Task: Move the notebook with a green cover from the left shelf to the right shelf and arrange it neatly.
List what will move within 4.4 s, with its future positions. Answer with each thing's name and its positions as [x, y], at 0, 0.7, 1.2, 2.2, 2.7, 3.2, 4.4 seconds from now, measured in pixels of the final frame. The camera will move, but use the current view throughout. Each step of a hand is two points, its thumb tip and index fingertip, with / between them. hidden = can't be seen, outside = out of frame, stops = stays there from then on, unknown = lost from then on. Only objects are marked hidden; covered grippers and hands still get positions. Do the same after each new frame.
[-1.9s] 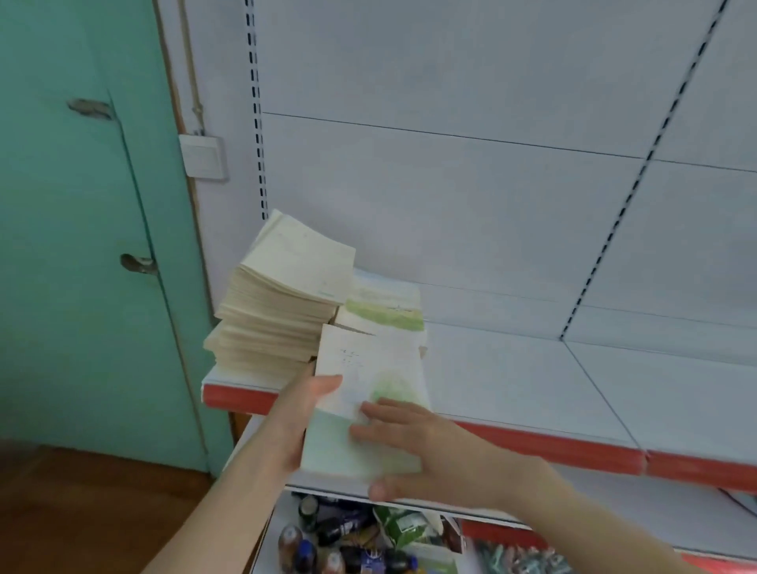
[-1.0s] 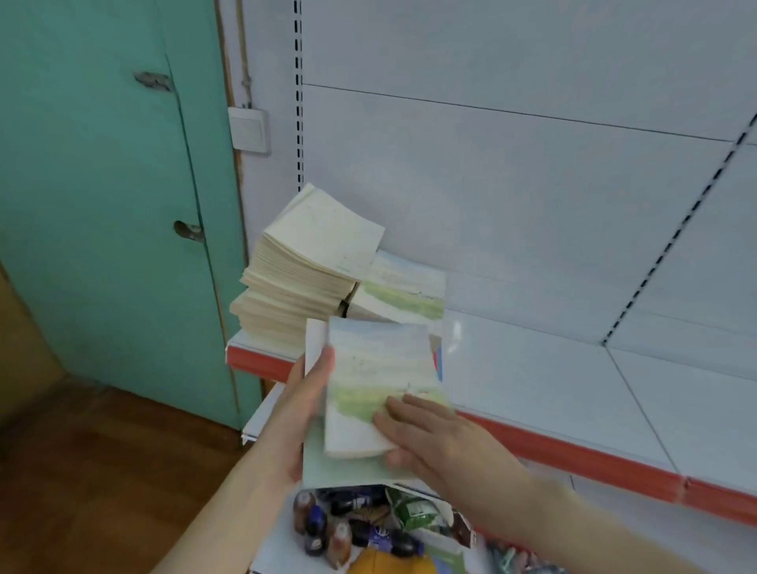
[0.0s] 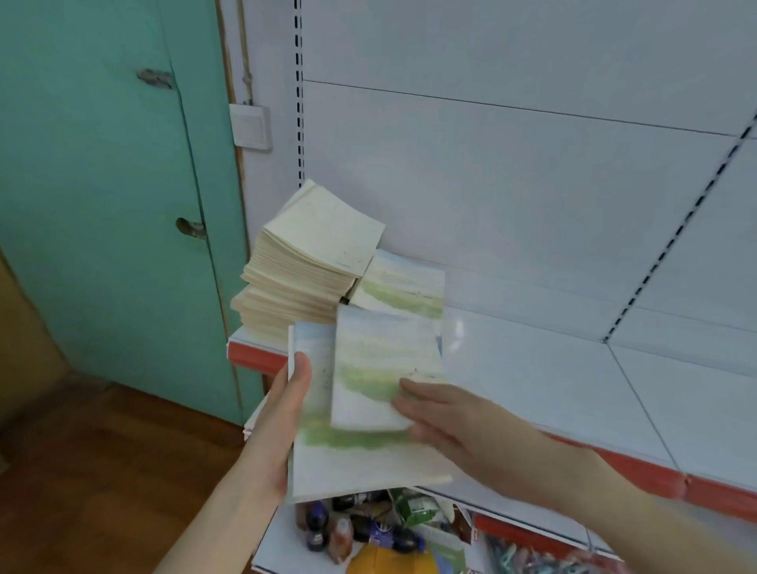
green notebook with tree cover: [292, 414] [234, 424] [318, 418] outside outside outside outside
green notebook with meadow cover: [343, 440] [251, 423] [334, 431] outside outside outside hidden
green notebook with meadow cover: [384, 369] [320, 421] [366, 497] outside outside outside hidden
green notebook with meadow cover: [402, 290] [398, 292] [399, 415] outside outside outside outside
left hand: [308, 347]/[320, 347] [280, 391]/[275, 356] [362, 394]/[354, 371] outside outside outside outside
right hand: [402, 428]/[374, 384] [402, 310]/[404, 318] [417, 489]/[406, 448] outside outside outside outside

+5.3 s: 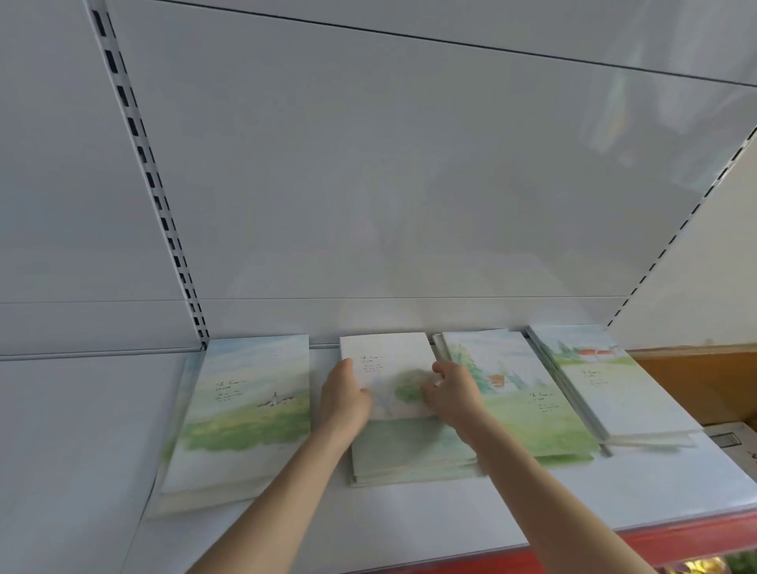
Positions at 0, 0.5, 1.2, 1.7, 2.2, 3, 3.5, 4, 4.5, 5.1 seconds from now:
green notebook with tree cover: [400, 405] [396, 386] stops
left hand: [356, 383]/[349, 363] [327, 402]/[315, 408] unknown
right hand: [435, 391]/[428, 388] [384, 330]/[391, 313] outside unknown

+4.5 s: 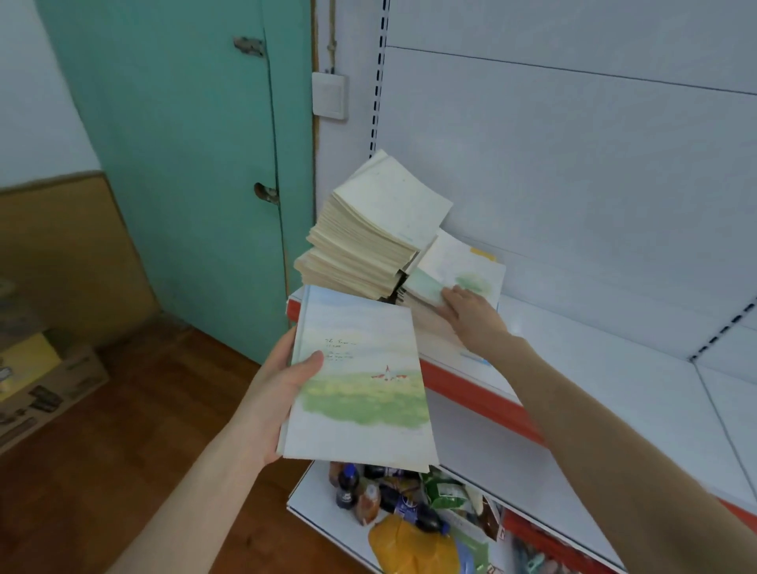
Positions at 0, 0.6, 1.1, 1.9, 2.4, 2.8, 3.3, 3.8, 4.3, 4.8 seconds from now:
green notebook with meadow cover: [295, 373] [334, 357] [404, 358] outside outside outside outside outside outside outside
green notebook with meadow cover: [358, 379] [355, 347] [433, 342] outside outside outside outside outside outside outside
green notebook with tree cover: [458, 272] [411, 367] [496, 391] outside outside outside outside outside outside outside
left hand: [325, 356]/[324, 320] [370, 347]/[360, 318] [443, 365]/[437, 320] outside outside outside outside outside outside outside
right hand: [440, 303]/[446, 303] [401, 421]/[396, 419] [545, 392]/[540, 380] outside unknown

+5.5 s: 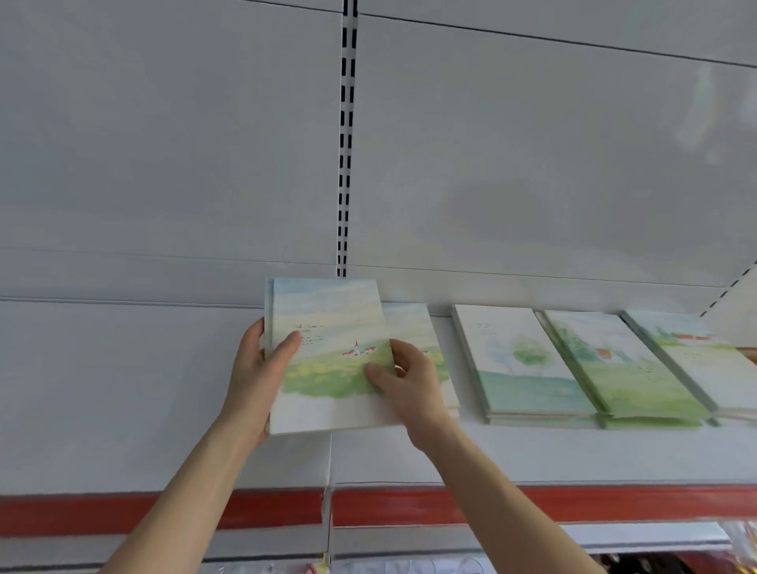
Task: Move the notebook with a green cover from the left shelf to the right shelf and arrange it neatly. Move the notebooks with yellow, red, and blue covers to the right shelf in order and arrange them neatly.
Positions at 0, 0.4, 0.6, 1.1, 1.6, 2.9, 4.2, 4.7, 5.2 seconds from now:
green notebook with meadow cover: [334, 355] [379, 353] [399, 358] [397, 359] [412, 357] hidden hidden hidden hidden
left hand: [297, 331]/[290, 314] [345, 337]/[335, 320] [365, 348]/[360, 336] [365, 355]/[345, 333] [379, 354]/[369, 330] outside outside unknown
right hand: [370, 369]/[368, 349] [418, 364]/[420, 343] [438, 370]/[438, 353] [428, 369]/[431, 350] [446, 373]/[444, 359] outside outside outside unknown

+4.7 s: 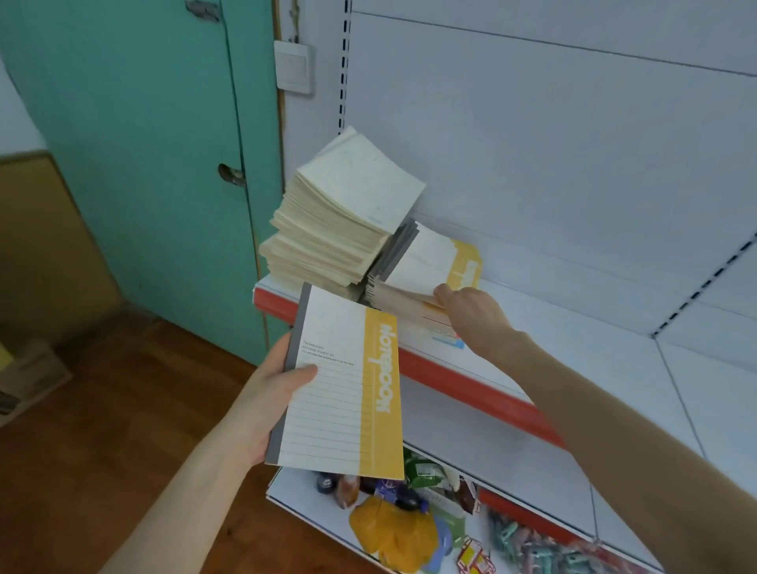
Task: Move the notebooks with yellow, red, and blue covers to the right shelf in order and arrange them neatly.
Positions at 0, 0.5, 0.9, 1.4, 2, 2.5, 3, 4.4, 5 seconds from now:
yellow and white notebook: [339, 381] [308, 361] [298, 361] [327, 424] [450, 494] hidden hidden hidden hidden
yellow and white notebook: [434, 266] [369, 364] [356, 370] [329, 334] hidden hidden hidden hidden hidden
yellow and white notebook: hidden [440, 267] [440, 265] [385, 352] [474, 398] outside outside outside hidden
left hand: [321, 367]/[327, 329] [340, 361]/[332, 316] [324, 361]/[324, 319] [333, 327]/[343, 318] [441, 381]/[441, 331] outside outside outside [539, 471]/[507, 434]
right hand: [465, 305]/[445, 287] [403, 366]/[402, 376] [446, 291]/[443, 291] [402, 400]/[398, 401] [518, 383]/[510, 369] outside outside outside [549, 346]/[534, 312]

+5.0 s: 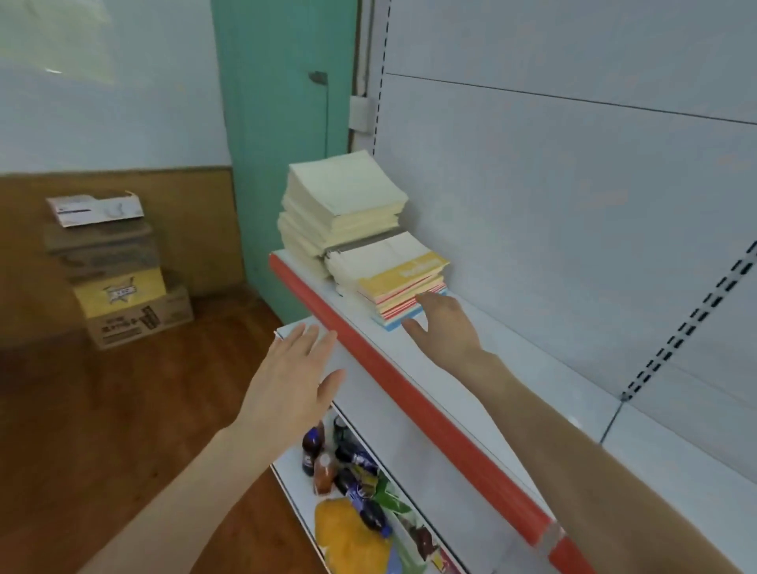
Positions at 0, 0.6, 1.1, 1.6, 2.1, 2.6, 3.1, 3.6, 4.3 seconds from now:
yellow and white notebook: [388, 263] [391, 265] [335, 297] [274, 319] [284, 335] [242, 295] [247, 347] [317, 316] outside
yellow and white notebook: hidden hidden [351, 232] [374, 251] [317, 271] [251, 298] [247, 259] [297, 300] hidden
yellow and white notebook: hidden hidden hidden hidden [344, 229] [371, 255] [264, 272] [329, 313] outside
left hand: [332, 387]/[322, 352] [293, 273]/[292, 255] [310, 270]/[323, 270] [249, 286]/[267, 269] [272, 263]/[288, 271] [240, 290]/[257, 272] [252, 267]/[263, 266] [314, 298]/[325, 261] outside
right hand: [405, 315]/[416, 293] [348, 271]/[364, 259] [270, 294]/[283, 304] [352, 269]/[368, 266] [308, 321]/[301, 312] [354, 273]/[370, 272] [262, 313]/[270, 326] [368, 322]/[387, 323] unknown

